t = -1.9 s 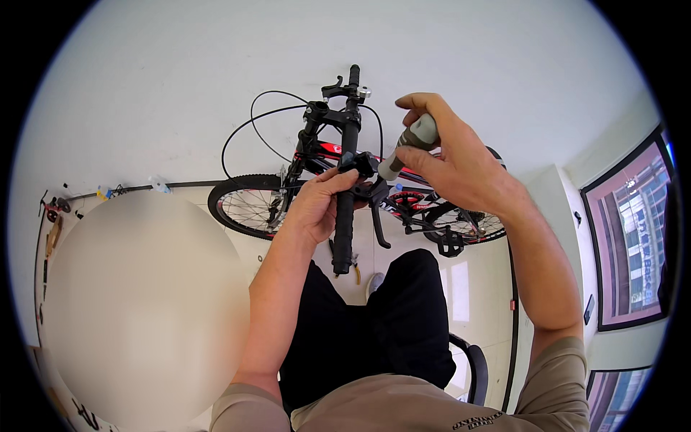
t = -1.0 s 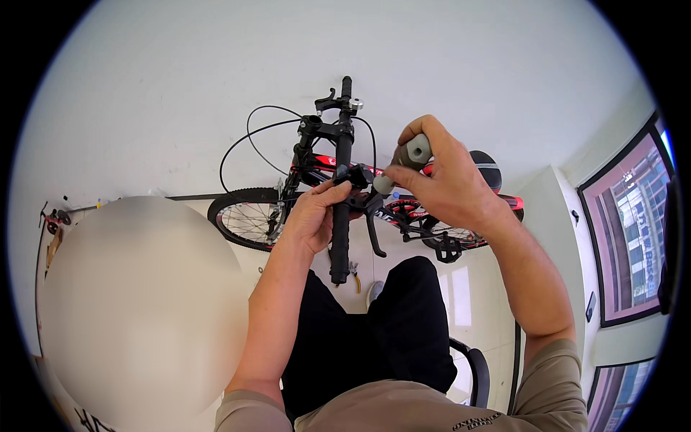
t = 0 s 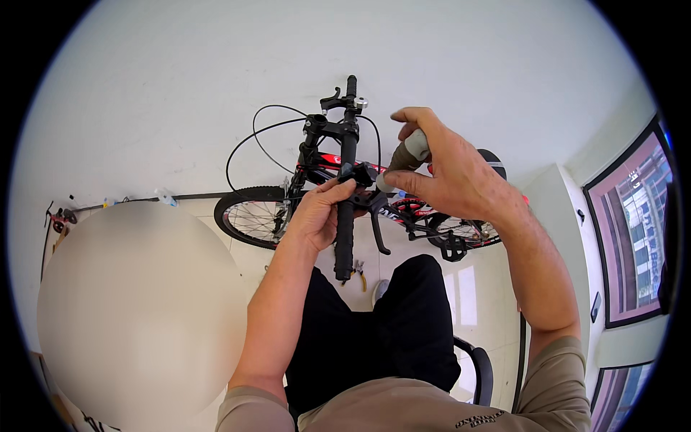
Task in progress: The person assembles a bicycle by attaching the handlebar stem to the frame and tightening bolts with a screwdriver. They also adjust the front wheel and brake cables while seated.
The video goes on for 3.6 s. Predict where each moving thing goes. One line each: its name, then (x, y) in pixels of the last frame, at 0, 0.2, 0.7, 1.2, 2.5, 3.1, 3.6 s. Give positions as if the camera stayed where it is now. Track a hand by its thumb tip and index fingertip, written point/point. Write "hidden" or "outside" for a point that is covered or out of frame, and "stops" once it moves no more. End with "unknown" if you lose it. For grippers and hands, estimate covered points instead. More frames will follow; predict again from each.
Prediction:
grey-handled screwdriver: (405, 159) (405, 159) (423, 146) (410, 161) (446, 165) (442, 284) (442, 285)
left hand: (350, 179)/(357, 177) (352, 179)/(358, 177) (357, 180)/(362, 174) (367, 176)/(370, 170) (360, 177)/(367, 173) (329, 178)/(337, 180) (327, 187)/(315, 184)
right hand: (397, 167)/(410, 139) (396, 170)/(412, 143) (407, 155)/(407, 133) (417, 156)/(414, 133) (448, 162)/(454, 152) (456, 286)/(447, 288) (452, 288)/(443, 288)

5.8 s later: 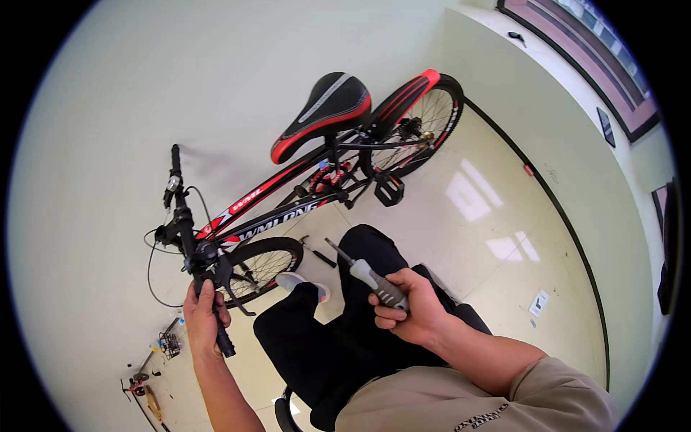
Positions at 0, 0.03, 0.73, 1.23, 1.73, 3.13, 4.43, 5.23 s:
grey-handled screwdriver: (375, 282) (375, 282) (376, 281) (429, 217) (403, 208) (425, 196) (417, 181) (410, 241)
left hand: (207, 279)/(211, 282) (207, 279)/(211, 282) (207, 280)/(211, 278) (219, 281)/(216, 283) (219, 280)/(217, 279) (220, 282)/(218, 274) (217, 281)/(206, 268) outside/(298, 359)
right hand: (391, 276)/(380, 290) (391, 277)/(380, 291) (393, 275)/(382, 290) (431, 212)/(426, 215) (409, 207)/(404, 204) (418, 209)/(422, 211) (403, 196)/(406, 191) (393, 243)/(397, 234)

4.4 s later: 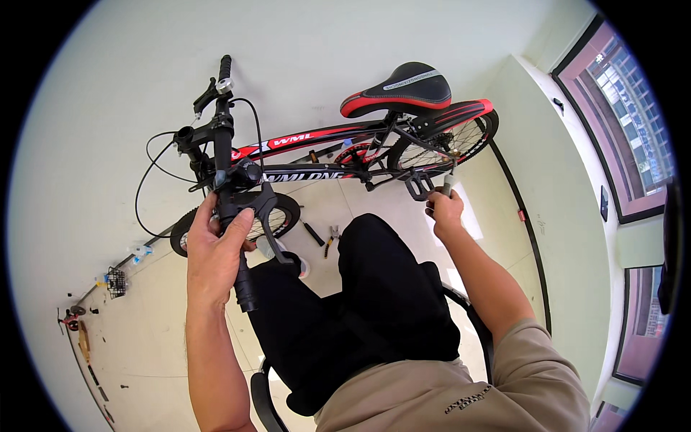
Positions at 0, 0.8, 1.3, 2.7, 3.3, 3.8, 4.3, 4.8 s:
grey-handled screwdriver: (447, 187) (442, 235) (442, 234) (439, 237) (439, 236) (436, 234) stops
left hand: (249, 211)/(226, 194) (440, 406)/(478, 298) (442, 309)/(468, 277) (463, 399)/(490, 369) (484, 388)/(504, 356) (275, 168)/(257, 140) (267, 164)/(249, 141) (253, 175)/(247, 143)
right hand: (430, 196)/(433, 191) (430, 232)/(429, 225) (428, 232)/(426, 225) (427, 235)/(427, 227) (427, 236)/(427, 228) (425, 234)/(423, 227) stops

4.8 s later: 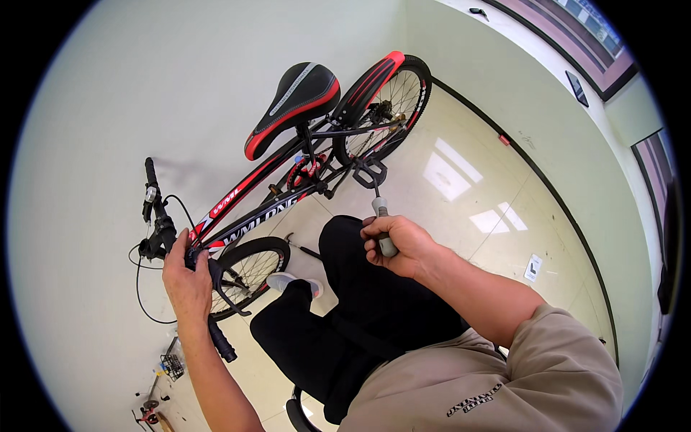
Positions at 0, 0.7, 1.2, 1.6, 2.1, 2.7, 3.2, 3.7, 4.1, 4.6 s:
left hand: (203, 253)/(186, 231) (190, 257)/(168, 241) (194, 258)/(173, 245) stops
right hand: (368, 228)/(369, 224) (372, 227)/(374, 226) (384, 211)/(378, 220) stops

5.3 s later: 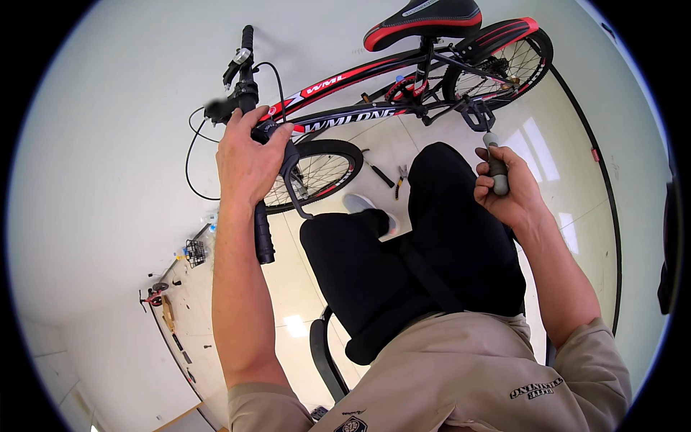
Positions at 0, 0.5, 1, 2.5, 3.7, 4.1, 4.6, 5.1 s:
grey-handled screwdriver: (496, 163) (499, 163) (508, 152) (530, 149) (561, 153) (473, 135) (355, 162) (365, 166)
left hand: (288, 126)/(263, 108) (280, 115)/(257, 103) (266, 249)/(266, 240) (291, 255)/(271, 247) (290, 169)/(294, 168) stops
right hand: (492, 148)/(482, 153) (495, 145)/(485, 149) (502, 137)/(494, 141) (530, 147)/(530, 146) (566, 133)/(567, 152) (473, 115)/(472, 125) (356, 163)/(358, 150) (366, 171)/(368, 156)

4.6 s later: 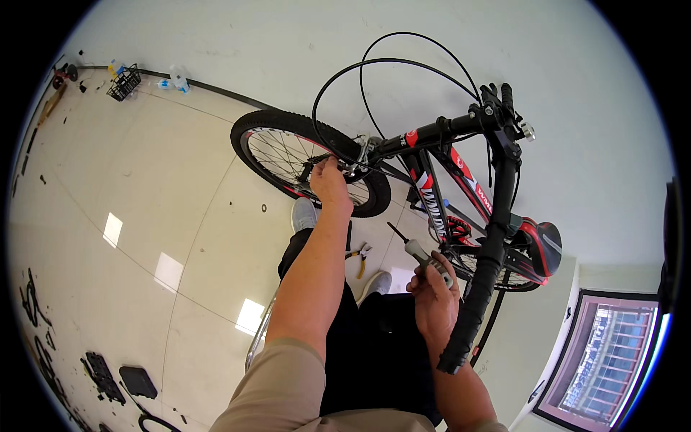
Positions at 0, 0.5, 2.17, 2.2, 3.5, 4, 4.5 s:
right hand: (433, 268)/(433, 253) (427, 276)/(428, 261) (424, 272)/(427, 254) (423, 271)/(426, 254) (419, 274)/(420, 258) (418, 275)/(420, 260) (423, 279)/(420, 266)

